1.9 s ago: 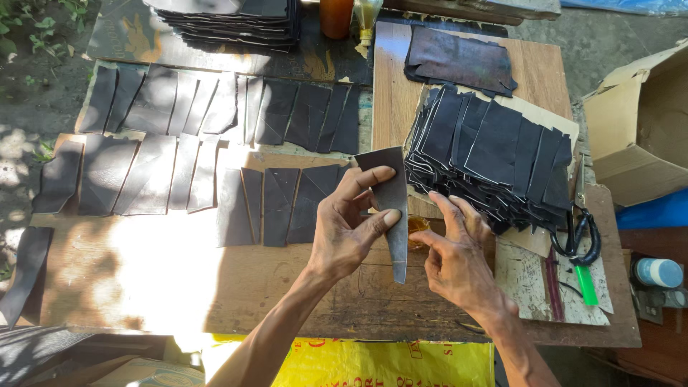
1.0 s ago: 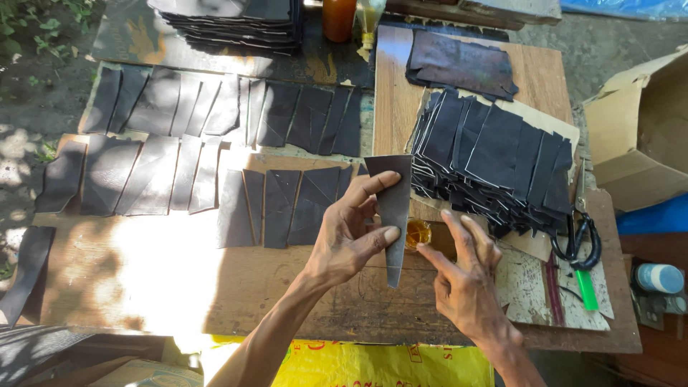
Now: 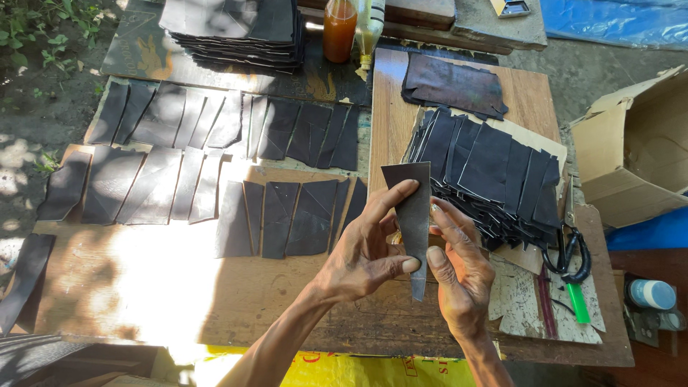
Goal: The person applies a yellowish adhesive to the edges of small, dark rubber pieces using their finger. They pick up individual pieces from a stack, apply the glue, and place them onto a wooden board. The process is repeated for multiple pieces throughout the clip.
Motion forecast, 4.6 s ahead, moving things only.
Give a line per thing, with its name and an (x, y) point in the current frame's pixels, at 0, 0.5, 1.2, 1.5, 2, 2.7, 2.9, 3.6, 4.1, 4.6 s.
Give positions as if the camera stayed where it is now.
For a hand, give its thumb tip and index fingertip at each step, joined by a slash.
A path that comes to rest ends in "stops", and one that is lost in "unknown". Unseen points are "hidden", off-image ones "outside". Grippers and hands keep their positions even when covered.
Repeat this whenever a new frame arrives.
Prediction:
tapered dark rubber strip: (413, 218) (407, 209) (401, 200) (399, 196) (394, 191) (394, 197) (404, 207) (412, 253) (374, 244) (379, 243)
left hand: (420, 270)/(412, 185) (416, 257)/(403, 174) (417, 253)/(397, 165) (415, 248)/(392, 159) (410, 240)/(384, 158) (408, 244)/(387, 161) (410, 258)/(396, 170) (394, 302)/(419, 216) (376, 245)/(342, 178) (378, 242)/(368, 199)
right hand: (432, 250)/(433, 214) (429, 269)/(429, 243) (429, 269)/(427, 231) (427, 272)/(425, 234) (429, 279)/(425, 247) (444, 293)/(426, 260) (433, 280)/(420, 228) (443, 244)/(440, 195) (432, 278)/(410, 250) (447, 277)/(426, 260)

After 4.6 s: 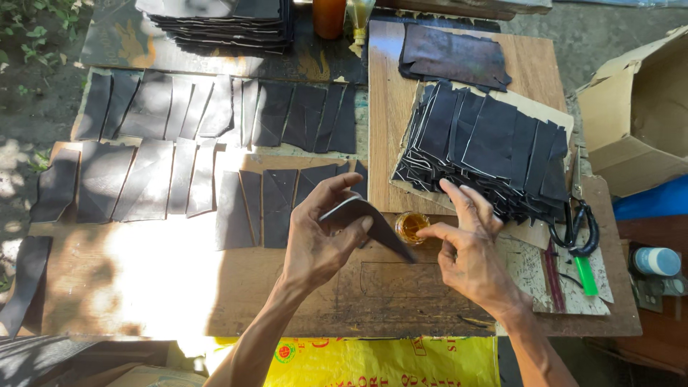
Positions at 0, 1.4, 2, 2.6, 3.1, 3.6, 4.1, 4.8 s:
tapered dark rubber strip: (372, 224) (406, 232) (406, 241) (407, 242) (403, 233) (402, 232) (408, 239) (401, 227)
left hand: (370, 222)/(359, 178) (397, 245)/(388, 208) (403, 260)/(411, 195) (405, 262)/(412, 195) (402, 252)/(406, 185) (401, 250)/(405, 182) (403, 259)/(411, 190) (402, 245)/(404, 175)
right hand: (445, 253)/(423, 238) (425, 213)/(465, 164) (424, 220)/(435, 184) (425, 221)/(435, 187) (424, 241)/(426, 216) (420, 240)/(425, 204) (432, 229)/(437, 182) (423, 252)/(422, 219)

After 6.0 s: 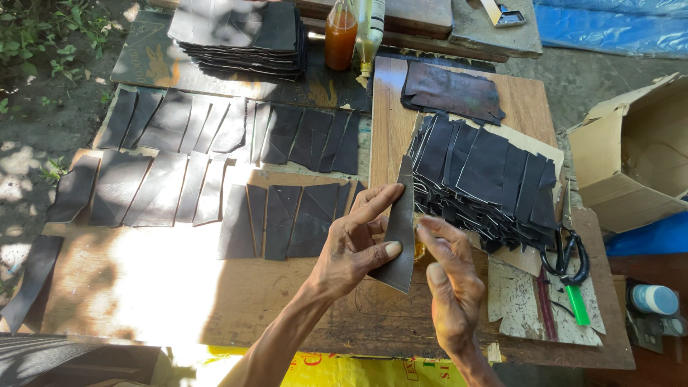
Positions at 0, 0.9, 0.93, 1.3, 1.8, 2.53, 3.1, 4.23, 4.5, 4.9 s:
tapered dark rubber strip: (399, 235) (401, 236) (401, 236) (400, 232) (397, 229) (395, 226) (382, 218) (383, 219) (383, 219) (390, 227)
left hand: (402, 251)/(399, 186) (405, 252)/(402, 188) (404, 252)/(402, 187) (404, 250)/(399, 184) (402, 245)/(394, 181) (400, 241)/(390, 179) (392, 242)/(372, 173) (392, 246)/(375, 176) (391, 246)/(376, 176) (398, 256)/(382, 181)
right hand: (434, 266)/(422, 230) (431, 269)/(420, 237) (433, 268)/(421, 238) (436, 269)/(423, 230) (445, 273)/(419, 232) (429, 279)/(415, 240) (425, 273)/(405, 251) (420, 269)/(405, 251) (444, 269)/(426, 258) (427, 278)/(423, 264)

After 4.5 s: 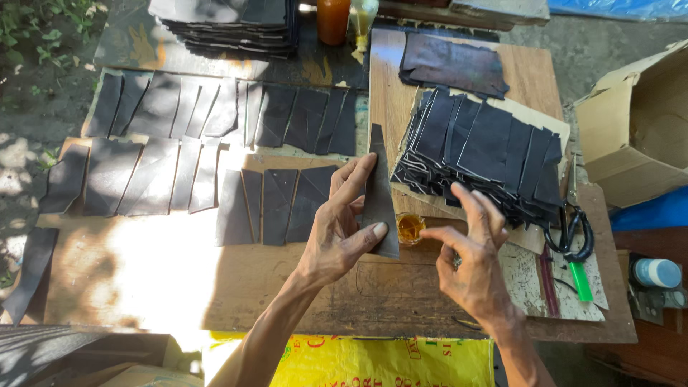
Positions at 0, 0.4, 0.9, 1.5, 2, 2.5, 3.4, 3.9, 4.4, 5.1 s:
tapered dark rubber strip: (380, 201) (388, 209) (386, 206) (386, 205) (386, 205) (396, 210) (393, 206) stops
left hand: (388, 229)/(371, 156) (396, 239)/(377, 161) (395, 236)/(378, 157) (396, 235)/(377, 158) (395, 235)/(377, 159) (403, 249)/(389, 165) (404, 241)/(386, 157) (401, 237)/(380, 153) (400, 233)/(377, 151) (400, 239)/(380, 154)
right hand: (446, 249)/(427, 238) (428, 259)/(424, 246) (420, 252)/(405, 235) (437, 273)/(413, 242) (424, 280)/(408, 251) (416, 266)/(421, 225) (414, 274)/(417, 242) (405, 270)/(416, 242) (430, 279)/(420, 235) (425, 271)/(415, 221)

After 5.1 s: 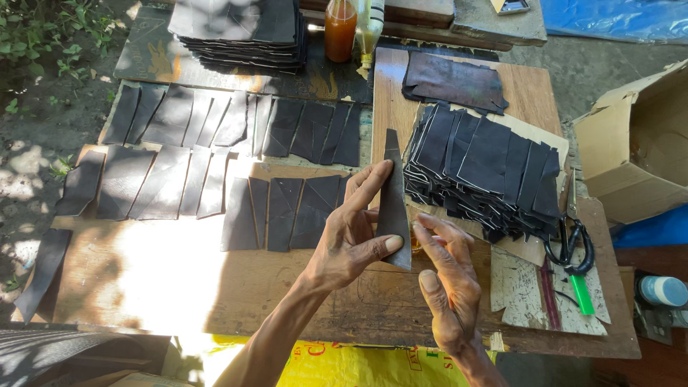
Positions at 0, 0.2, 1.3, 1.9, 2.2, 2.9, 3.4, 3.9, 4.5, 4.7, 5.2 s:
tapered dark rubber strip: (392, 210) (392, 207) (390, 201) (394, 209) (402, 227) (381, 209) (315, 244) (123, 269) (37, 290) (38, 291) (43, 289)
left hand: (402, 243)/(386, 161) (402, 241)/(384, 158) (398, 237)/(381, 156) (403, 245)/(388, 156) (402, 264)/(402, 175) (394, 240)/(377, 170) (260, 227)/(235, 202) (83, 323)/(53, 329) (32, 332)/(6, 360) (23, 334)/outside (25, 334)/(2, 358)
right hand: (427, 275)/(417, 226) (423, 280)/(412, 236) (421, 287)/(418, 246) (460, 310)/(430, 283) (490, 275)/(451, 253) (390, 249)/(411, 208) (346, 266)/(354, 210) (131, 240)/(130, 185) (93, 285)/(18, 254) stops

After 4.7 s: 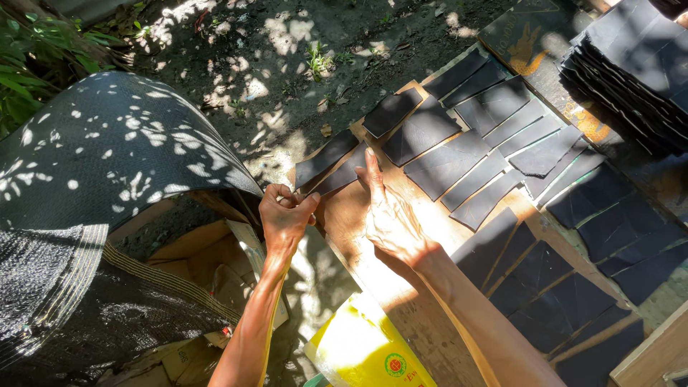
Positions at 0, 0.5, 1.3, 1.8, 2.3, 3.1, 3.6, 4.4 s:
tapered dark rubber strip: (343, 174) (344, 173) (352, 163) (378, 160) hidden hidden hidden hidden
left hand: (315, 193)/(292, 195) (312, 193)/(293, 196) (332, 178)/(339, 152) (359, 180)/(361, 148) (423, 218)/(431, 201) outside outside outside
right hand: (378, 202)/(375, 151) (376, 202)/(374, 150) (371, 209)/(373, 153) (462, 280)/(499, 232) outside outside outside outside

